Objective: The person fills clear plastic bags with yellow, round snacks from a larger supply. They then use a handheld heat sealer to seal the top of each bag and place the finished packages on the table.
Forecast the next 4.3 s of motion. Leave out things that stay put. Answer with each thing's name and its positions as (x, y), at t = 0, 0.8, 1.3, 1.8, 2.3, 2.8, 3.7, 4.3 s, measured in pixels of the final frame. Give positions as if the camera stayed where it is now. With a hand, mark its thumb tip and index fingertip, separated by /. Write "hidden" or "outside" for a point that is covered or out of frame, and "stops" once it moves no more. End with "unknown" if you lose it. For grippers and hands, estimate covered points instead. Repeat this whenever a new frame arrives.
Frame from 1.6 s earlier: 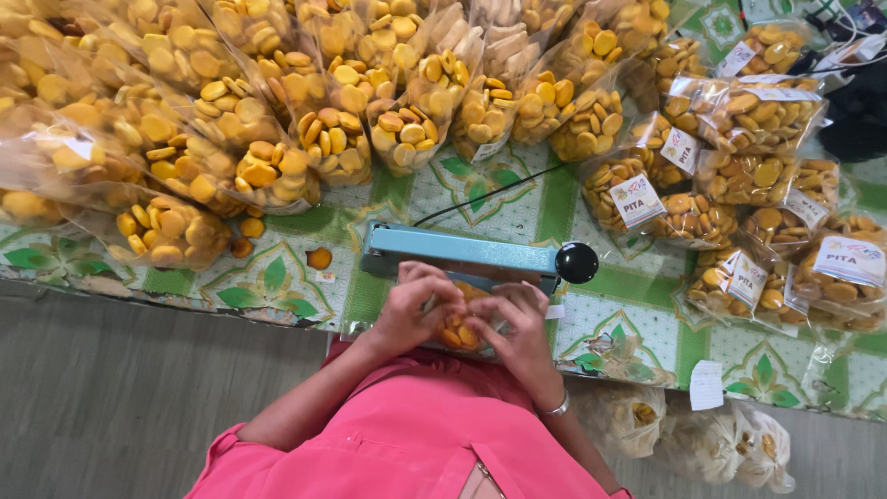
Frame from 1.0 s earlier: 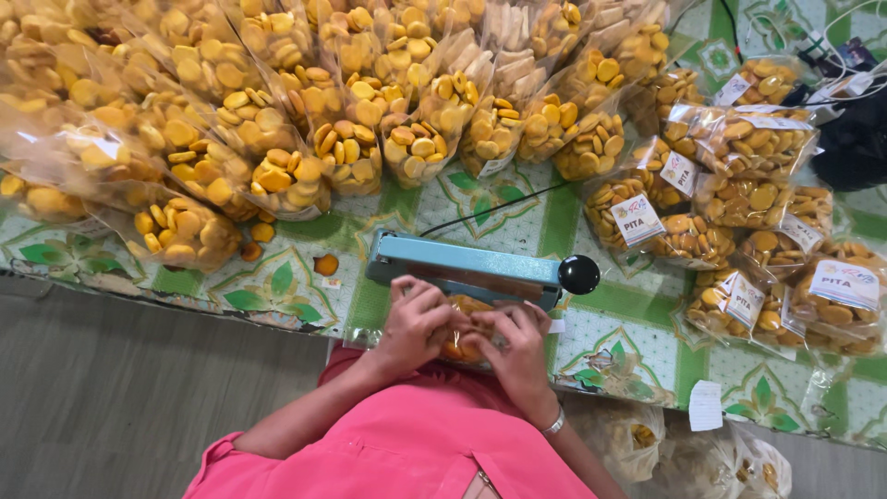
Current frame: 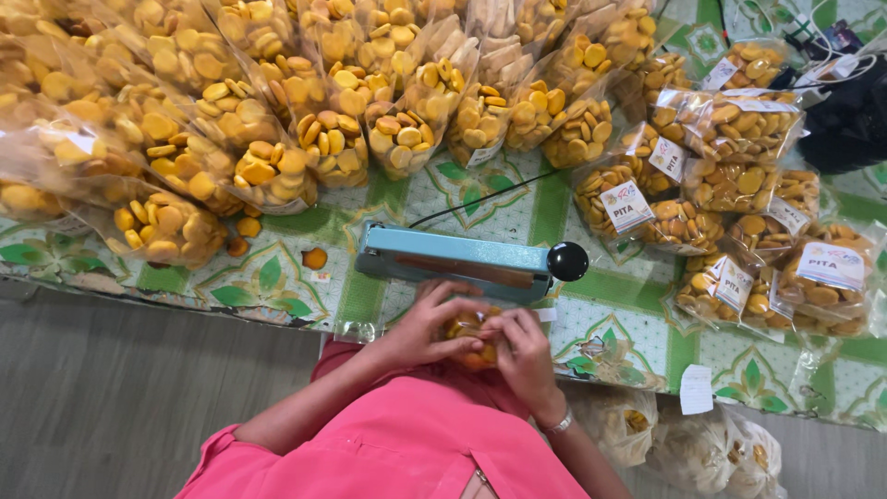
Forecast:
clear bag of yellow round snacks: (471, 337) (471, 328) (464, 329) (462, 325) (489, 338) (491, 334) (463, 315) (473, 317)
left hand: (477, 348)/(485, 308) (468, 332)/(471, 312) (463, 320)/(460, 314) (455, 367)/(456, 280) (477, 384)/(480, 294) (484, 364)/(479, 295) (457, 280)/(448, 247) (493, 264)/(512, 251)
right hand: (496, 333)/(490, 327) (491, 322)/(489, 318) (473, 336)/(478, 313) (480, 321)/(479, 318) (519, 315)/(523, 308) (523, 298)/(521, 297) (487, 269)/(486, 267) (487, 261)/(490, 264)

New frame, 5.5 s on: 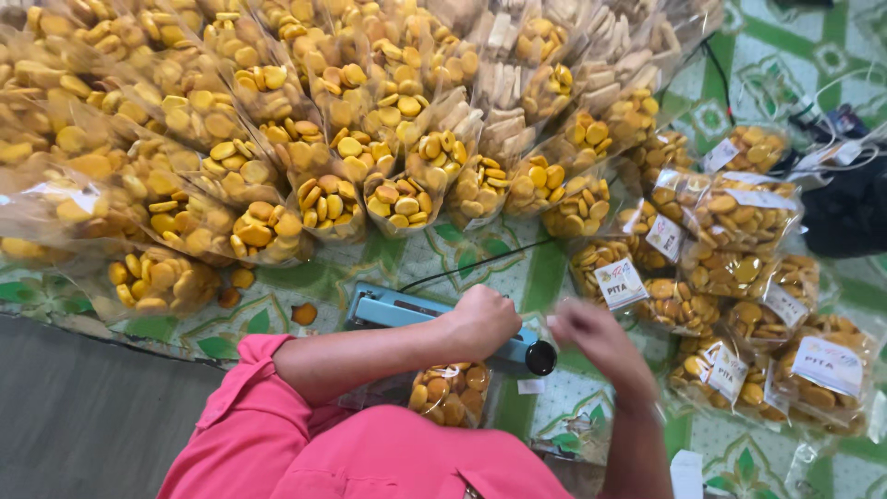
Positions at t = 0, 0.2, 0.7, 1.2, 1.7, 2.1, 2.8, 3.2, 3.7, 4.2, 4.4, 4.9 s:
clear bag of yellow round snacks: (449, 395) (449, 395) (451, 385) (450, 382) (451, 381) (450, 380) (454, 379) (455, 380) (455, 381) (456, 384) (459, 384) (481, 390)
blue heat sealer with black knob: (443, 326) (444, 320) (450, 318) (449, 315) (449, 318) (450, 315) (459, 320) (470, 319) stops
left hand: (490, 334)/(493, 331) (489, 328)/(493, 326) (495, 322)/(501, 320) (499, 322)/(504, 318) (496, 320)/(501, 317) (498, 319)/(502, 317) (485, 329)/(492, 316) (505, 298)/(494, 298) (475, 325)/(478, 321) (476, 325)/(474, 320) (454, 314)/(451, 310) (477, 311)/(487, 310)
right hand: (557, 334)/(563, 341) (550, 400)/(531, 413) (489, 366)/(459, 358) (488, 368)/(457, 355) (488, 364)/(456, 355) (489, 365)/(453, 355) (486, 371)/(442, 363) (486, 369)/(450, 358) (486, 370)/(451, 361) (486, 373)/(448, 363) (488, 374)/(449, 365) (481, 431)/(479, 357)

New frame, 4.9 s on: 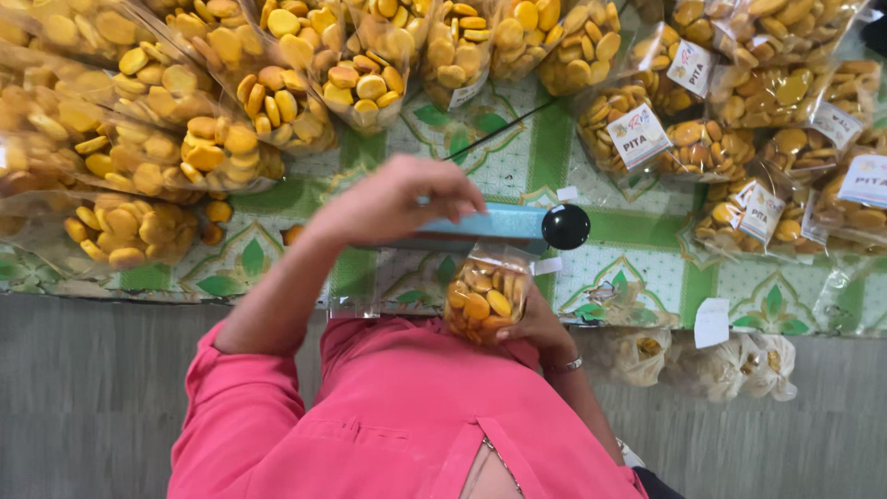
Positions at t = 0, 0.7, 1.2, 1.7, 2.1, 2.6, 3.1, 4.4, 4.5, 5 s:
clear bag of yellow round snacks: (486, 297) (530, 309) (499, 283) (476, 191) (522, 245) (585, 313) (563, 284) (730, 88) (694, 75) (694, 75)
left hand: (464, 210)/(476, 207) (490, 366)/(514, 333) (509, 263)/(513, 221) (455, 282)/(400, 158) (491, 311)/(520, 214) (542, 326)/(552, 298) (542, 250)/(564, 204) (386, 182)/(382, 142) (374, 200)/(352, 141) (377, 244)/(366, 179)
right hand: (494, 336)/(485, 259) (502, 342)/(552, 263) (500, 325)/(534, 224) (676, 284)/(629, 191) (602, 229)/(562, 184) (629, 259)/(583, 210) (656, 325)/(606, 211) (745, 71)/(846, 41) (753, 100)/(773, 90) (552, 214)/(542, 198)

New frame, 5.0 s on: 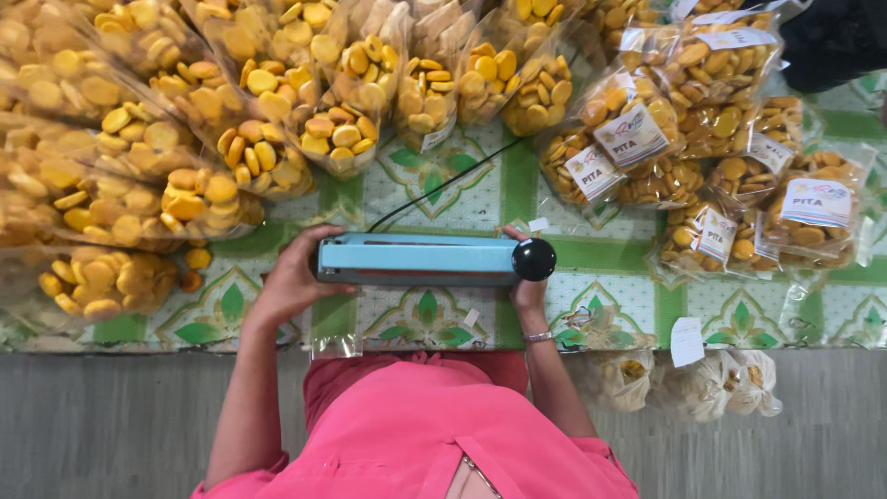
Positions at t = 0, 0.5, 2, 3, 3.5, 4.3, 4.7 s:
clear bag of yellow round snacks: (425, 101) (425, 101) (424, 102) (581, 251) (559, 284) (646, 305) (513, 345)
single yellow round snack: hidden hidden hidden hidden hidden (271, 236) (212, 307)
left hand: (352, 292)/(338, 230) (339, 306)/(332, 227) (416, 122)/(425, 76) (575, 241)/(632, 249) (575, 270)/(606, 264) (260, 229)/(245, 216) (326, 356)/(289, 263)
right hand: (522, 249)/(511, 234) (534, 250)/(520, 238) (622, 250)/(606, 247) (633, 275)/(596, 214) (623, 284)/(576, 230) (654, 284)/(625, 244) (495, 352)/(457, 301)

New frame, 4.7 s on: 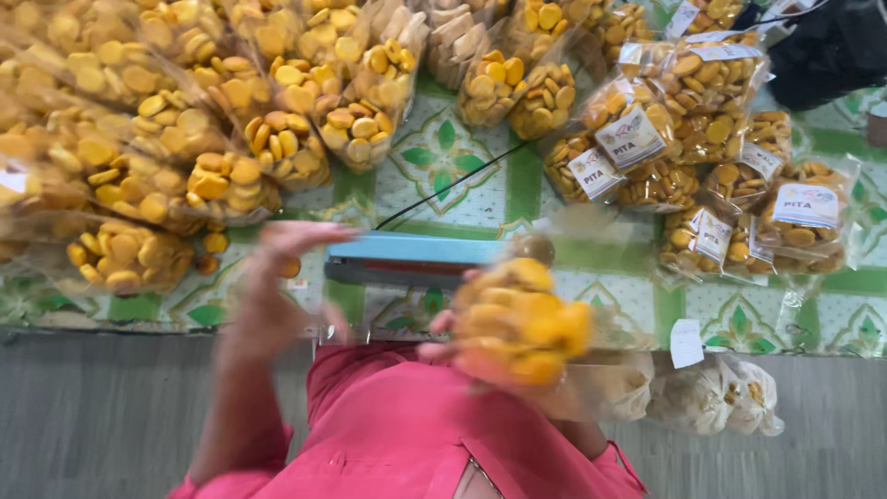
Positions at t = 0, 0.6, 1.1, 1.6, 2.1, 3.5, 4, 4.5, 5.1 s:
clear bag of yellow round snacks: (520, 326) (450, 340) (436, 311) (439, 326) (437, 326) (439, 324) (441, 320) (439, 323) (434, 325)
left hand: (346, 322)/(322, 230) (439, 371)/(411, 299) (424, 337)/(394, 302) (410, 312)/(415, 292) (404, 318)/(410, 319) (423, 352)/(419, 342) (427, 347)/(421, 335) (428, 333)/(431, 323) (431, 337)/(423, 311)
right hand: (503, 330)/(468, 285) (482, 337)/(478, 311) (473, 310)/(467, 287) (470, 310)/(462, 298) (469, 312)/(481, 315) (456, 358)/(469, 342) (468, 347)/(471, 345) (461, 332)/(462, 326) (448, 341)/(469, 306)

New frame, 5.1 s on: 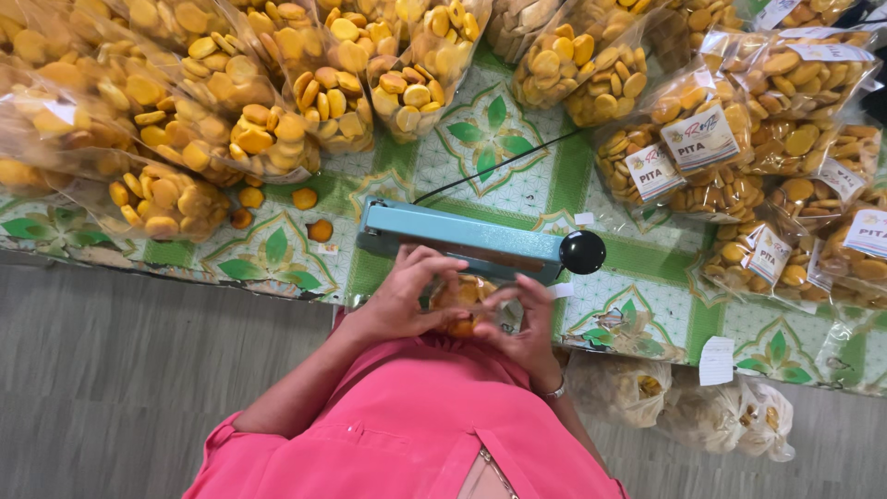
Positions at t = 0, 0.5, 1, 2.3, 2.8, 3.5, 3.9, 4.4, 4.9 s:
clear bag of yellow round snacks: (466, 304) (468, 305) (468, 296) (470, 302) (484, 300) (482, 302) (482, 303) (497, 316) (515, 290)
left hand: (461, 315)/(456, 288) (461, 316)/(466, 299) (458, 318)/(458, 307) (463, 343)/(470, 266) (471, 335)/(480, 264) (465, 298)/(473, 295) (467, 297)/(473, 295) (478, 362)/(500, 274) (506, 336)/(493, 279)
right hand: (478, 321)/(505, 288) (471, 317)/(477, 305) (475, 323)/(481, 315) (478, 300)/(484, 291) (502, 297)/(510, 288) (493, 312)/(498, 300) (490, 314)/(494, 303) (518, 321)/(515, 316) (537, 240)/(545, 232)

